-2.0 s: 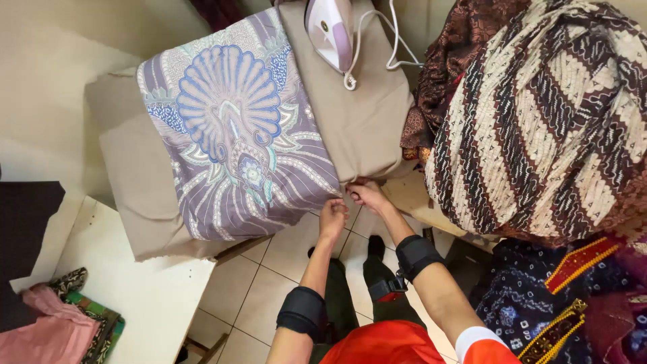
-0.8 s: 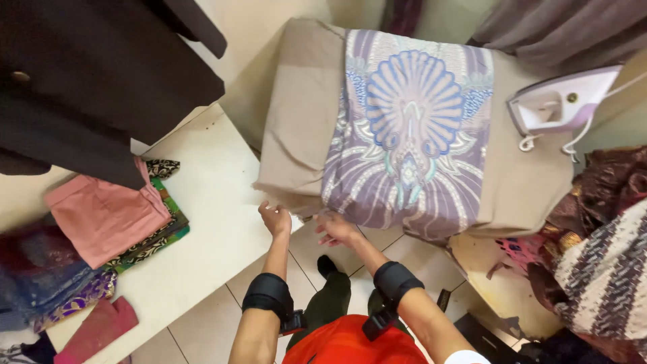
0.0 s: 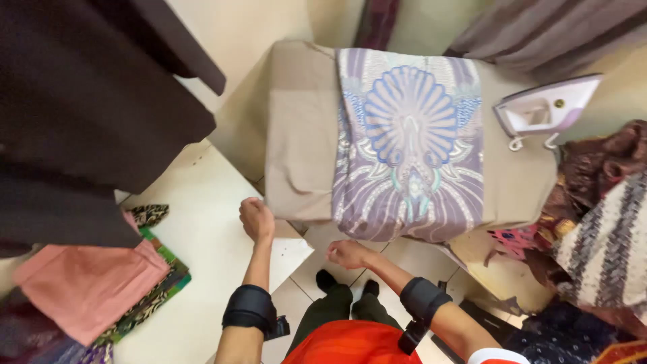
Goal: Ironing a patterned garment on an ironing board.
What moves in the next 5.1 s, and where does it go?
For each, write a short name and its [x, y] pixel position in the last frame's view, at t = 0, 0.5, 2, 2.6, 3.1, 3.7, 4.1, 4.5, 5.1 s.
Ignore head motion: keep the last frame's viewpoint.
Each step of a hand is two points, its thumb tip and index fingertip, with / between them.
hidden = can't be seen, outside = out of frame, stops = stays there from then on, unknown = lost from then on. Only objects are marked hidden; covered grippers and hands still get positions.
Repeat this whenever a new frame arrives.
white and purple iron: [543, 108] [543, 108] [420, 80] [445, 81] [461, 127] [488, 134] [491, 83] [494, 131] [489, 130]
left hand: [261, 202]/[257, 204] [253, 190]/[247, 192] [376, 131]/[362, 106] [373, 130]/[358, 106] [416, 147]/[404, 104] [408, 157]/[404, 108] stops
right hand: [328, 257]/[331, 253] [458, 175]/[455, 168] [413, 67]/[421, 46] [440, 65]/[451, 41] [457, 110]/[465, 87] [482, 116]/[489, 92] [487, 64]/[498, 44] [487, 108]/[493, 89] [483, 110]/[491, 89]

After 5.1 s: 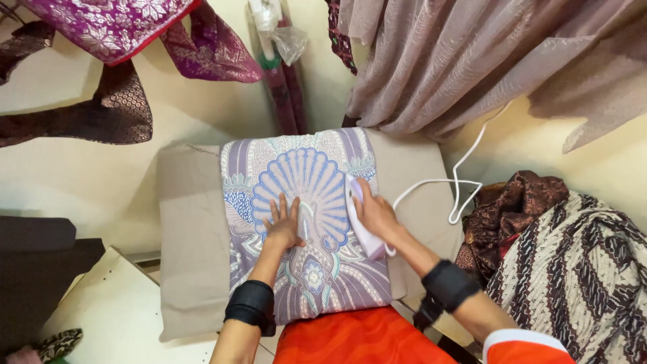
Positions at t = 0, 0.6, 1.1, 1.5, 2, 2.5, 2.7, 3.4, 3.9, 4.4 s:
white and purple iron: [364, 217] [363, 224] [376, 250] [369, 300] [377, 268] [379, 244] [376, 231] [368, 160] [355, 181] [323, 233]
left hand: [303, 247]/[296, 196] [321, 254]/[304, 225] [339, 287]/[331, 252] [338, 287]/[329, 254] [338, 286]/[327, 252] [336, 290]/[328, 255] [336, 291]/[327, 254] [334, 245]/[330, 206] [335, 246]/[329, 209] [278, 222]/[267, 195]
right hand: [356, 197]/[361, 175] [358, 203]/[365, 183] [373, 231]/[383, 211] [366, 278]/[374, 256] [373, 251]/[382, 230] [373, 222]/[384, 201] [370, 210]/[379, 191] [359, 139]/[367, 121] [344, 164]/[347, 143] [310, 216]/[309, 191]

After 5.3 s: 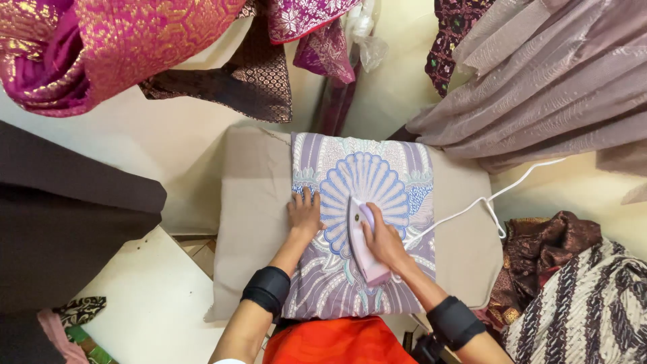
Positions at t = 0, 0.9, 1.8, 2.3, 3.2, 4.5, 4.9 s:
white and purple iron: [367, 241] [345, 212] [319, 178] [325, 202] [323, 202] [320, 243] [318, 310]
left hand: [322, 228]/[314, 191] [305, 217]/[306, 198] [304, 236]/[296, 201] [309, 250]/[298, 213] [305, 261]/[301, 253] [281, 278]/[285, 248] [280, 280]/[279, 251]
right hand: [362, 222]/[368, 201] [334, 193]/[339, 172] [309, 161]/[312, 141] [313, 183]/[313, 162] [312, 185]/[314, 166] [311, 223]/[313, 202] [309, 293]/[309, 267]

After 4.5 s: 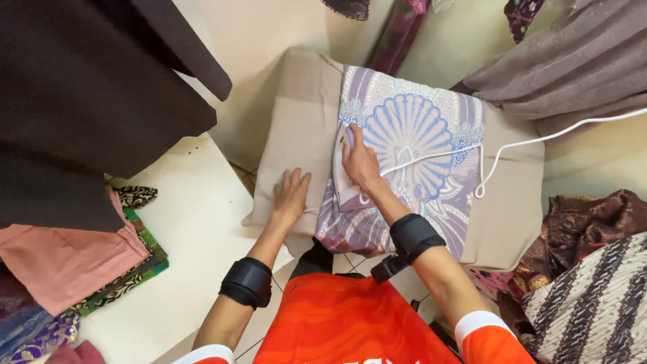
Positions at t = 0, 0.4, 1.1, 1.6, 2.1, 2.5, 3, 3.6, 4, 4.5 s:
white and purple iron: [349, 169] [336, 231] [325, 237] [329, 229] [367, 212] [378, 227] [391, 226] [406, 199] [411, 226] [429, 204]
left hand: [300, 204]/[310, 175] [299, 207]/[303, 179] [298, 203]/[302, 180] [299, 203]/[303, 181] [305, 206]/[309, 185] [351, 198]/[352, 181] [356, 193]/[356, 185] [351, 197]/[358, 178] [353, 199]/[358, 181] [352, 200]/[372, 172]
right hand: [345, 146]/[351, 126] [330, 213]/[335, 188] [321, 213]/[328, 190] [331, 208]/[338, 185] [366, 193]/[376, 174] [380, 208]/[391, 187] [397, 208]/[409, 188] [412, 177]/[425, 160] [413, 209]/[426, 190] [430, 185]/[440, 166]

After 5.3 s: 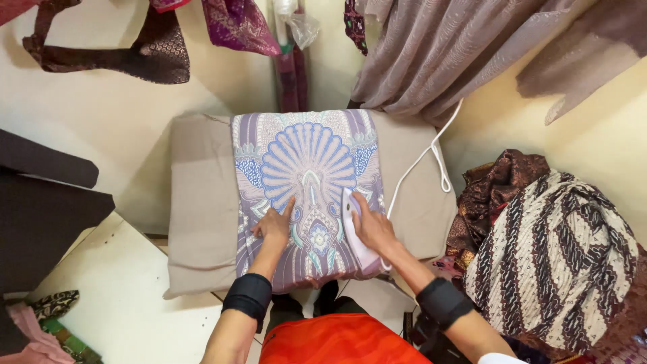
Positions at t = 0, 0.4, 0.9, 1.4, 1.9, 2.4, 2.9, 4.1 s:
white and purple iron: [360, 231] [376, 189] [376, 231] [369, 201] [371, 202] [363, 163] [363, 144] [365, 150]
left hand: [277, 221]/[292, 195] [276, 220]/[292, 193] [275, 218]/[292, 194] [269, 216]/[288, 189] [313, 187]/[320, 161] [310, 187]/[317, 163] [310, 177]/[316, 151] [302, 192]/[314, 156]
right hand: [354, 211]/[356, 190] [371, 171]/[376, 151] [372, 216]/[377, 194] [366, 179]/[372, 158] [367, 183]/[372, 163] [360, 144]/[366, 125] [360, 126]/[365, 106] [359, 132]/[363, 111]

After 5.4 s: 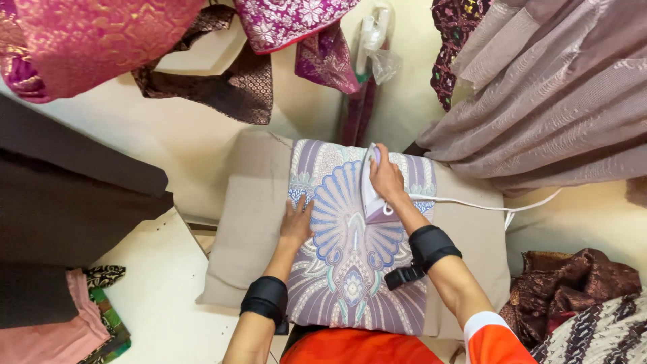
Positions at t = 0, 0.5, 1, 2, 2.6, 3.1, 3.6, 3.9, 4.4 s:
white and purple iron: [377, 185] [343, 233] [336, 213] [305, 228] [301, 225] [296, 199] [292, 235] [296, 199] [294, 260]
left hand: [311, 237]/[310, 199] [307, 239]/[306, 204] [300, 231]/[305, 206] [289, 244]/[281, 200] [282, 254]/[280, 203] [283, 256]/[276, 205] [282, 257]/[273, 207] [278, 259]/[275, 209] [277, 252]/[277, 219]
right hand: [371, 162]/[378, 145] [339, 213]/[345, 192] [334, 191]/[342, 172] [298, 203]/[303, 183] [297, 203]/[302, 183] [287, 178]/[290, 158] [284, 210]/[288, 190] [289, 182]/[294, 164] [288, 241]/[292, 219]

